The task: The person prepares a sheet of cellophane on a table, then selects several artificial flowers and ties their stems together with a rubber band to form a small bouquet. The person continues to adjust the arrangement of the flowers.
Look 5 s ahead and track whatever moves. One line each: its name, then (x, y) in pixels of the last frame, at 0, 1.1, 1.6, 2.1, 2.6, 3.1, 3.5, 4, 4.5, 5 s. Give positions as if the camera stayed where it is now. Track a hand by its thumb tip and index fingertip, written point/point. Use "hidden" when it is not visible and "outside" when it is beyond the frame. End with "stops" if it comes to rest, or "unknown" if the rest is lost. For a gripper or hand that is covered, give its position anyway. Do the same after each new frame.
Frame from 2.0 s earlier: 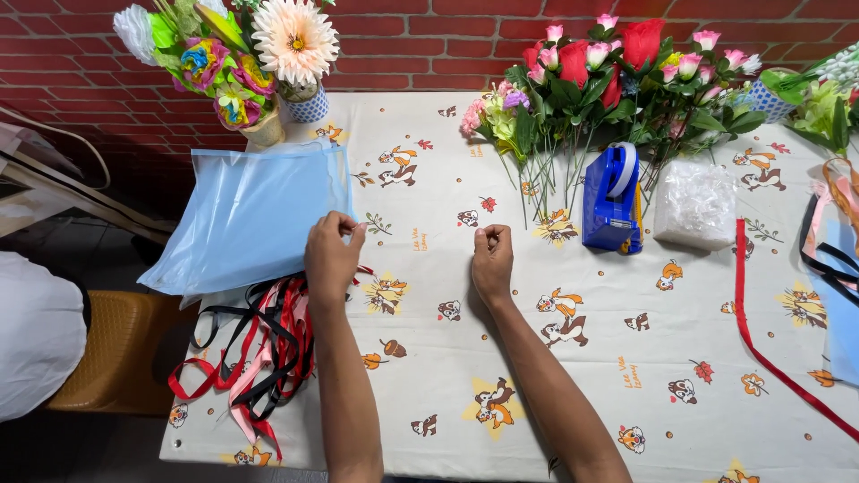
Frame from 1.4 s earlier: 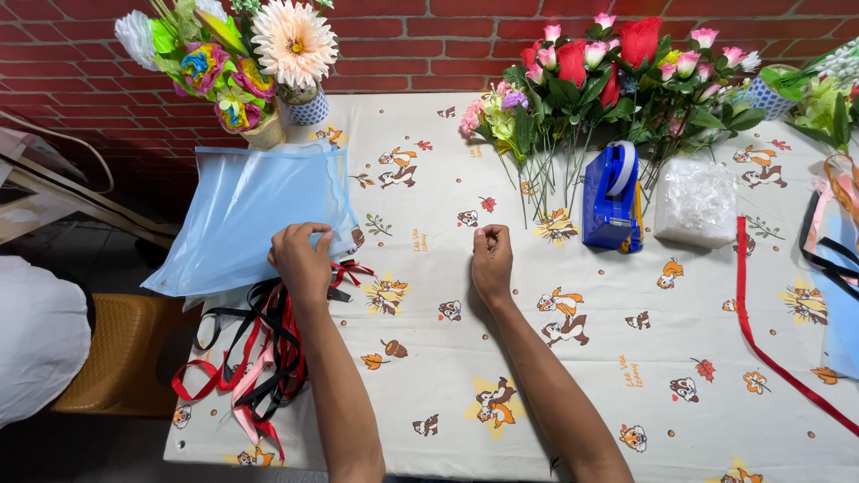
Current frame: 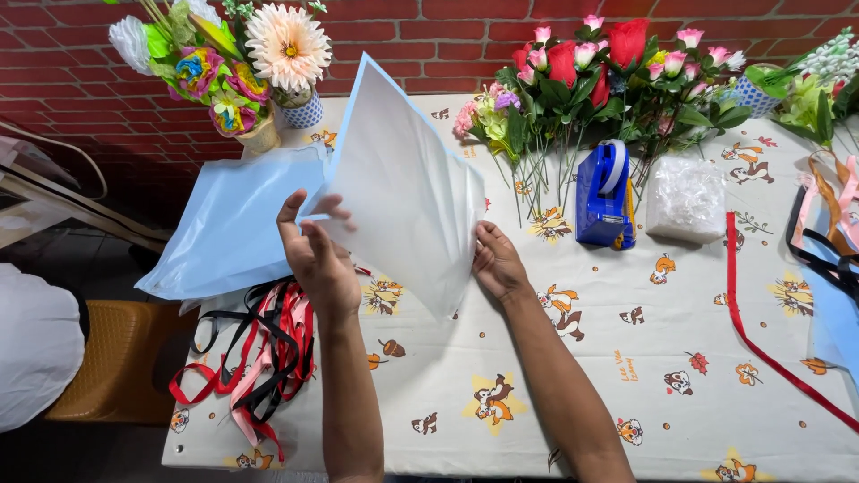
translucent cellophane sheet with blue border: (400, 195) (448, 233) (450, 233) (446, 234) (445, 233) (446, 236) (449, 236) (452, 237) (454, 243) (462, 238)
left hand: (301, 223)/(300, 197) (354, 216)/(325, 214) (464, 249)/(462, 232) (465, 303)/(442, 265) (460, 315)/(443, 270) (466, 315)/(438, 267) (433, 276)/(414, 253) (419, 267)/(390, 242) (423, 271)/(389, 242) (469, 301)/(468, 268)
right hand: (480, 230)/(480, 226) (518, 264)/(544, 248) (501, 271)/(507, 259) (512, 271)/(512, 260) (445, 305)/(433, 281) (466, 277)/(468, 251) (460, 280)/(471, 251) (460, 280)/(473, 252) (462, 285)/(485, 253) (463, 285)/(486, 252)

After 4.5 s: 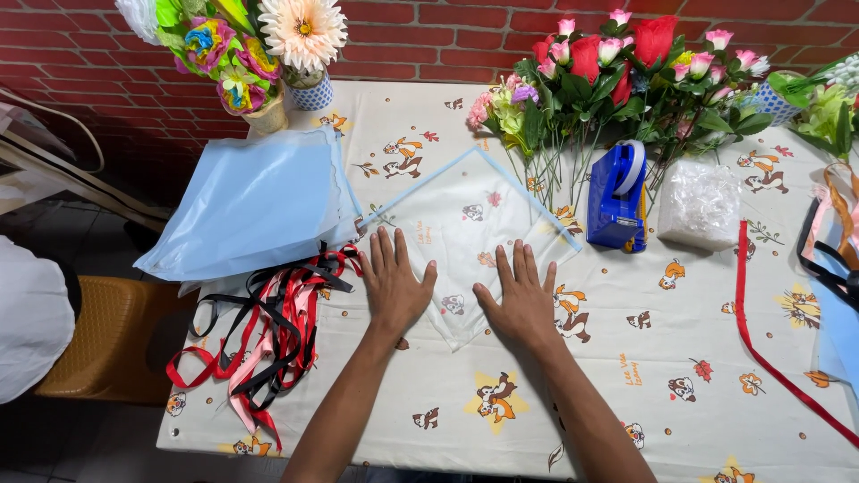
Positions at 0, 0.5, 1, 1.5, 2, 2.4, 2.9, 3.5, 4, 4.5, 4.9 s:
left hand: (434, 266)/(399, 233) (479, 298)/(480, 265) (457, 284)/(445, 252) (421, 259)/(404, 231) (428, 248)/(396, 216) (437, 263)/(439, 228) (474, 302)/(479, 263) (490, 313)/(465, 266) (479, 308)/(466, 264) stops

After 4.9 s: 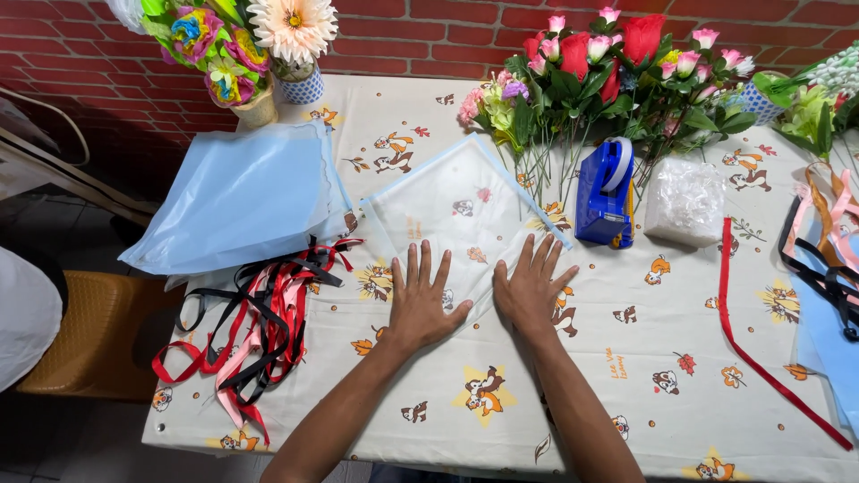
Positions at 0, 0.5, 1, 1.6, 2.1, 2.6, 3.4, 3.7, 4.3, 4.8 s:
left hand: (471, 302)/(450, 253) (470, 302)/(447, 253) (452, 306)/(444, 251) (423, 259)/(417, 235) (415, 258)/(392, 223) (420, 255)/(390, 224) (419, 254)/(389, 224) (458, 286)/(461, 260) (453, 283)/(438, 257) (477, 308)/(438, 262)
right hand: (501, 262)/(530, 238) (507, 258)/(534, 236) (451, 290)/(450, 257) (455, 282)/(473, 248) (444, 297)/(465, 253) (447, 303)/(461, 258) unknown

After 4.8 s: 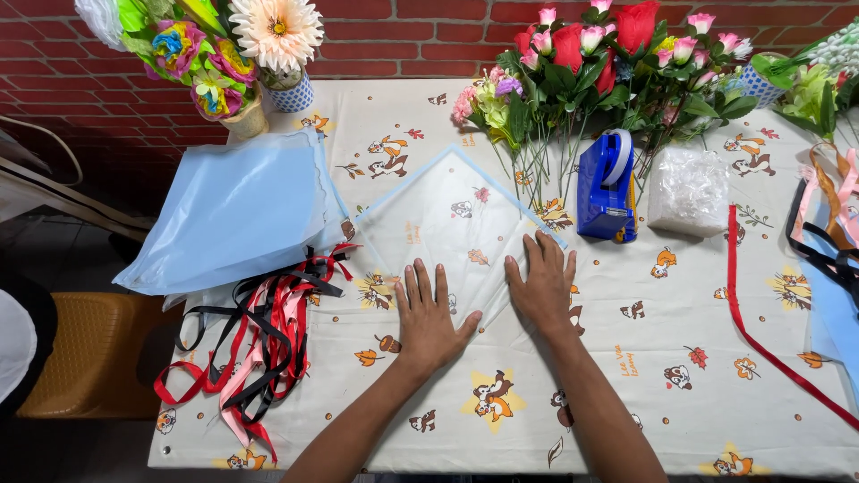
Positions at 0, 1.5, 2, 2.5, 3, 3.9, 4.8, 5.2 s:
left hand: (481, 313)/(440, 268) (484, 327)/(431, 281) (477, 320)/(437, 270) (416, 264)/(394, 236) (409, 264)/(377, 230) (449, 279)/(448, 255) (419, 263)/(384, 240) (449, 258)/(393, 241)
right hand: (509, 257)/(525, 238) (509, 256)/(525, 236) (467, 289)/(466, 265) (465, 286)/(472, 254) (467, 288)/(484, 248) stops

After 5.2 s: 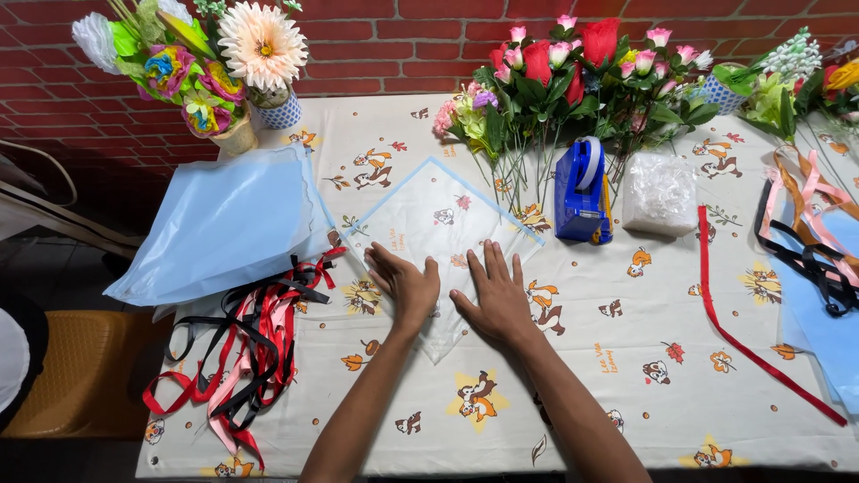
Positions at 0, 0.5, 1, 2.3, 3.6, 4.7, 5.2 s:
red artificial rose: (537, 87) (537, 87) (537, 87) (530, 91) (593, 109) (476, 207) (386, 178)
left hand: (430, 262)/(376, 247) (469, 293)/(457, 268) (478, 303)/(458, 259) (483, 307)/(456, 259) (476, 295)/(456, 261) (462, 235)/(477, 238) (398, 197)/(409, 198)

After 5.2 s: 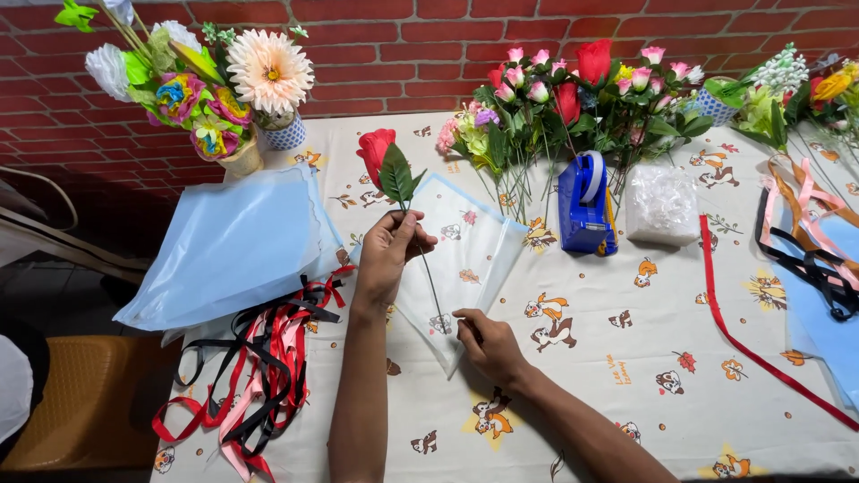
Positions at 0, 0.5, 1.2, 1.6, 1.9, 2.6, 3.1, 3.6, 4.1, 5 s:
red artificial rose: (399, 199) (376, 196) (379, 194) (378, 200) (385, 200) (391, 198) (387, 196) (392, 197) (379, 199) (365, 197)
pink artificial carnation sprig: (454, 142) (454, 142) (454, 142) (454, 142) (448, 143) (450, 134) (452, 155) (410, 173) (394, 179) (377, 186)
left hand: (412, 217)/(422, 217) (370, 210)/(393, 217) (376, 218)/(392, 230) (375, 222)/(392, 230) (378, 222)/(398, 230) (386, 218)/(403, 219) (390, 215)/(398, 216) (419, 225)/(420, 227) stops
right hand: (462, 323)/(456, 319) (465, 317)/(459, 316) (470, 269)/(468, 254) (486, 201)/(486, 193) (485, 201)/(483, 191) (471, 222)/(463, 210) (466, 264)/(460, 253) (437, 266)/(431, 251) (436, 255)/(429, 247) (432, 255)/(420, 250)

